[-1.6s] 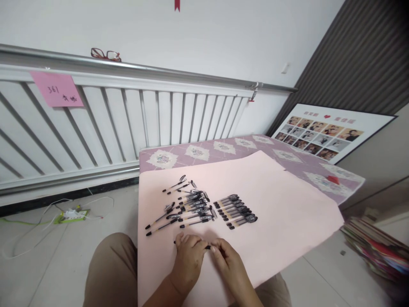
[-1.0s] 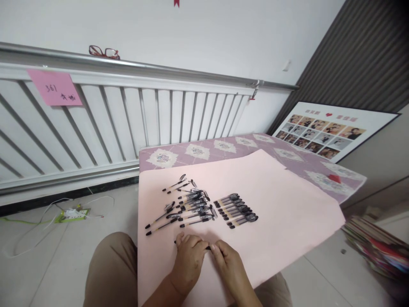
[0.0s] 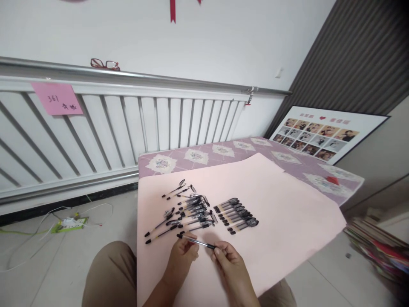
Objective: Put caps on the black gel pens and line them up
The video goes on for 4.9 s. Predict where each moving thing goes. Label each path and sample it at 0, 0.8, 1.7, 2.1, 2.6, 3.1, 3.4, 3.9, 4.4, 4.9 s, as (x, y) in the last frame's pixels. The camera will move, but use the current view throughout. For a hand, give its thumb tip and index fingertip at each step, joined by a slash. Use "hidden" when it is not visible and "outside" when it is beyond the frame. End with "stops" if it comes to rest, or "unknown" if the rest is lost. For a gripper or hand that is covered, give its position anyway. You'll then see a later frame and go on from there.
black gel pen: (199, 242) (192, 241) (193, 243) (194, 243) (193, 243) (192, 243) (192, 243) (191, 241) stops
right hand: (214, 248)/(215, 247) (212, 245)/(210, 249) (209, 246)/(211, 257) (212, 245)/(210, 257) (212, 243)/(210, 260) (210, 246)/(211, 258) (209, 248)/(211, 259) (221, 220)/(218, 221) (214, 214)/(213, 212) (215, 211)/(213, 207)

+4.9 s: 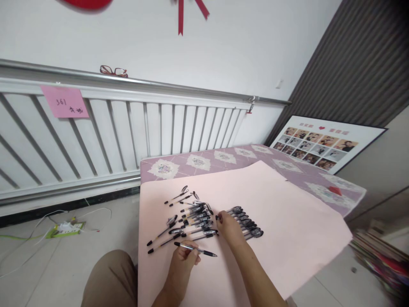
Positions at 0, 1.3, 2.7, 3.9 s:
black gel pen: (196, 249) (196, 248) (258, 246) (252, 244)
clear pen cap with black clip: (218, 218) (220, 252) (276, 240) (268, 238)
left hand: (200, 248)/(197, 248) (196, 247)/(194, 244) (207, 262)/(204, 256) (206, 260)/(205, 255)
right hand: (219, 220)/(216, 216) (218, 249)/(219, 246) (269, 237)/(271, 234) (264, 237)/(263, 233)

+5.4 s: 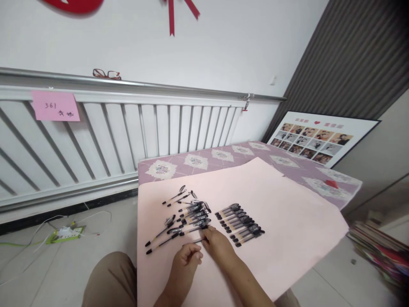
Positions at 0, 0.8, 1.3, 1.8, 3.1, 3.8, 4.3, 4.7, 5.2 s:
black gel pen: (197, 242) (203, 258) (204, 256) (199, 251) (203, 257) (201, 256) stops
small silver pen tip: hidden hidden hidden (212, 228) (222, 252) (219, 255) stops
left hand: (200, 254)/(201, 251) (202, 262)/(209, 255) (201, 260)/(207, 255) (199, 253)/(202, 252) (201, 261)/(208, 256) (196, 259)/(205, 253) stops
right hand: (207, 239)/(203, 240) (213, 259)/(214, 263) (220, 231)/(217, 234) (215, 229)/(214, 232) (225, 251)/(226, 249) (220, 253)/(221, 252) (217, 255)/(219, 254) (217, 256)/(216, 253) (216, 254)/(217, 252)

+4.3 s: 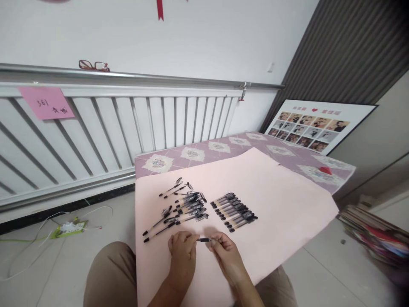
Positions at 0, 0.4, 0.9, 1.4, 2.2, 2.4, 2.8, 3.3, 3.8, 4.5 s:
right hand: (211, 240)/(213, 239) (210, 240)/(210, 238) (210, 239)/(211, 237) (209, 240)/(209, 238) (209, 239)/(207, 240) (208, 239)/(207, 241) (206, 243)/(207, 238) (205, 241)/(207, 246) (205, 241)/(205, 235) (207, 241)/(206, 236)

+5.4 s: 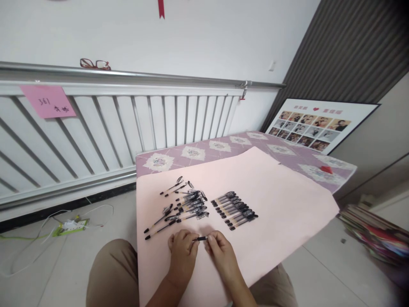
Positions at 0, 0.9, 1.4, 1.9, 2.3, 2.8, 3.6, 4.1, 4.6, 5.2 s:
clear pen cap with black clip: (203, 216) (203, 216) (201, 215) (201, 220) (202, 225) (213, 217) (219, 235) (219, 235) (222, 234) (213, 237)
right hand: (208, 235)/(208, 243) (210, 232)/(208, 239) (205, 217)/(200, 214) (204, 219)/(200, 218) (207, 227)/(202, 225) (215, 219)/(210, 215) (219, 233)/(218, 234) (219, 235)/(216, 234) (223, 233)/(219, 230) (213, 237)/(210, 234)

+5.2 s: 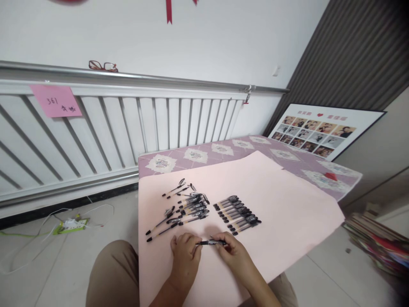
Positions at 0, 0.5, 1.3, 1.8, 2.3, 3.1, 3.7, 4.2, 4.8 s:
black gel pen: (196, 244) (197, 245) (203, 243) (246, 238) (253, 233) stops
clear pen cap with black clip: (217, 242) (210, 243) (215, 240) (262, 235) (265, 229) (263, 228) hidden hidden hidden
right hand: (216, 242)/(213, 239) (210, 243)/(205, 239) (212, 239)/(213, 233) (258, 231)/(259, 227) (263, 225)/(264, 223) (263, 227)/(261, 223) (263, 224)/(260, 221) (214, 223)/(209, 222) (210, 221)/(207, 219)

